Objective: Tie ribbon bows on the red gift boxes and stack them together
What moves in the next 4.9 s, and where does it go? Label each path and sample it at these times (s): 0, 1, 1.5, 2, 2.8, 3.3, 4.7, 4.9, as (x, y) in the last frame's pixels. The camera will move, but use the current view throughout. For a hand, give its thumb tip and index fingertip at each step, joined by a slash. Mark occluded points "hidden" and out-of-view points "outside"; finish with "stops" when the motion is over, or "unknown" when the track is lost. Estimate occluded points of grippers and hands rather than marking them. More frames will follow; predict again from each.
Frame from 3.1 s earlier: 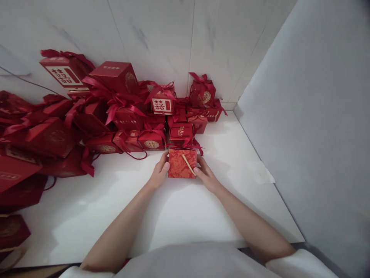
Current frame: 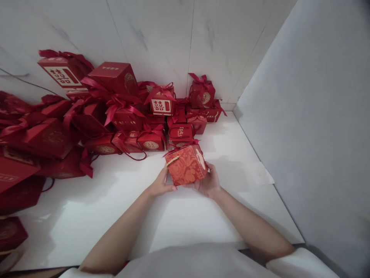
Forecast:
orange-red patterned gift box with gold handles: (186, 165) (186, 161) (192, 164) (186, 160) (184, 164) (189, 169) (176, 160) (176, 160)
left hand: (176, 188)/(177, 158) (178, 178)/(170, 149) (177, 177)/(173, 155) (180, 173)/(169, 150) (173, 175)/(171, 153) (177, 179)/(182, 168) (162, 159)/(185, 162) (163, 160)/(185, 162)

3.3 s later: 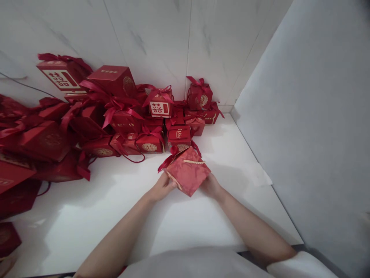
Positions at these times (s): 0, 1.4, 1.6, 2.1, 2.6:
orange-red patterned gift box with gold handles: (187, 171) (174, 162) (175, 162) (177, 162) (169, 180)
left hand: (175, 181)/(181, 170) (161, 162)/(184, 164) (161, 162)/(184, 164) (177, 173)/(153, 150) (136, 156)/(142, 150)
right hand: (199, 165)/(188, 163) (198, 161)/(189, 166) (198, 161)/(189, 166) (205, 160)/(200, 156) (206, 165)/(198, 155)

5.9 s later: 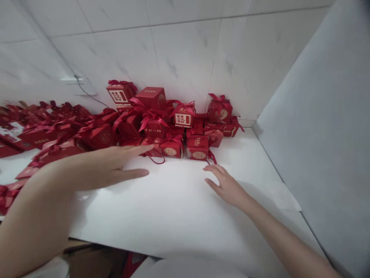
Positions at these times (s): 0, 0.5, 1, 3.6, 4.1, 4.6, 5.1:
red gift box with round gold emblem and red cord handles: (197, 148) (197, 146) (196, 149) (189, 161) (189, 163) stops
left hand: (147, 169)/(151, 149) (185, 182)/(188, 158) (186, 170)/(188, 152) (183, 155)/(188, 152) (183, 158)/(184, 156) (184, 155)/(184, 156) (181, 161)/(178, 159)
right hand: (208, 178)/(203, 170) (200, 151)/(206, 134) (204, 160)/(208, 135) unknown

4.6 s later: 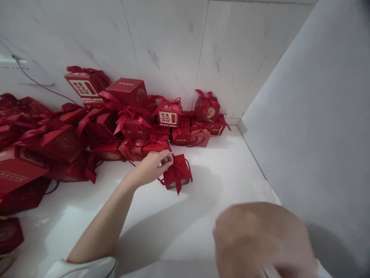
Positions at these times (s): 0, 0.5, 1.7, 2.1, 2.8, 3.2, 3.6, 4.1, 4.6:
red gift box with round gold emblem and red cord handles: (176, 172) (175, 173) (187, 179) (187, 178) (186, 178) (183, 178) (182, 179) stops
left hand: (170, 163)/(171, 164) (167, 169)/(163, 167) (188, 176)/(188, 177) (187, 176)/(188, 176) (179, 169)/(173, 170) (174, 171)/(167, 174) (171, 173)/(165, 177) (173, 174)/(160, 178) (172, 172)/(164, 177)
right hand: outside/(208, 271) (180, 176)/(181, 176) (195, 178)/(199, 177) (194, 171)/(198, 172) (203, 171)/(209, 176) (198, 181)/(209, 186) (198, 181)/(206, 183) (190, 167)/(202, 174) (192, 177)/(197, 179)

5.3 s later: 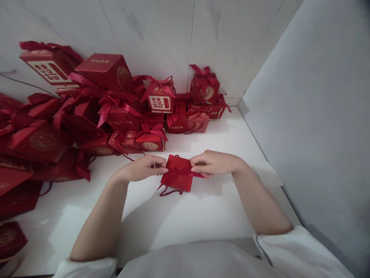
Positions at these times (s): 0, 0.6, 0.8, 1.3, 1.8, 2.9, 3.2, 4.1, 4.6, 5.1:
red gift box with round gold emblem and red cord handles: (178, 173) (180, 173) (182, 173) (183, 174) (181, 174) (178, 167) (178, 167) (176, 167) (173, 165) (173, 165)
left hand: (168, 170)/(156, 172) (171, 161)/(168, 161) (182, 167)/(180, 168) (182, 171)/(180, 172) (185, 169)/(183, 152) (179, 161)/(180, 147) (181, 159)/(181, 149) (178, 159)/(181, 149) (158, 148)/(160, 142) (160, 168)/(167, 156)
right hand: (194, 171)/(203, 174) (195, 169)/(201, 173) (194, 161)/(196, 164) (185, 156)/(187, 159) (187, 166)/(187, 168) (197, 174)/(193, 168) (193, 158)/(202, 166) (192, 175)/(198, 184) (203, 165)/(203, 166) (180, 178)/(174, 158)

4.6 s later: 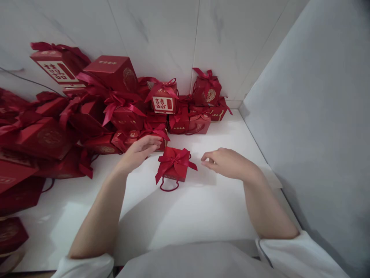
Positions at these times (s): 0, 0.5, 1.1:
left hand: (160, 147)/(162, 141) (163, 167)/(169, 156) (162, 175)/(161, 155)
right hand: (205, 165)/(204, 166) (182, 176)/(176, 158) (187, 169)/(190, 137)

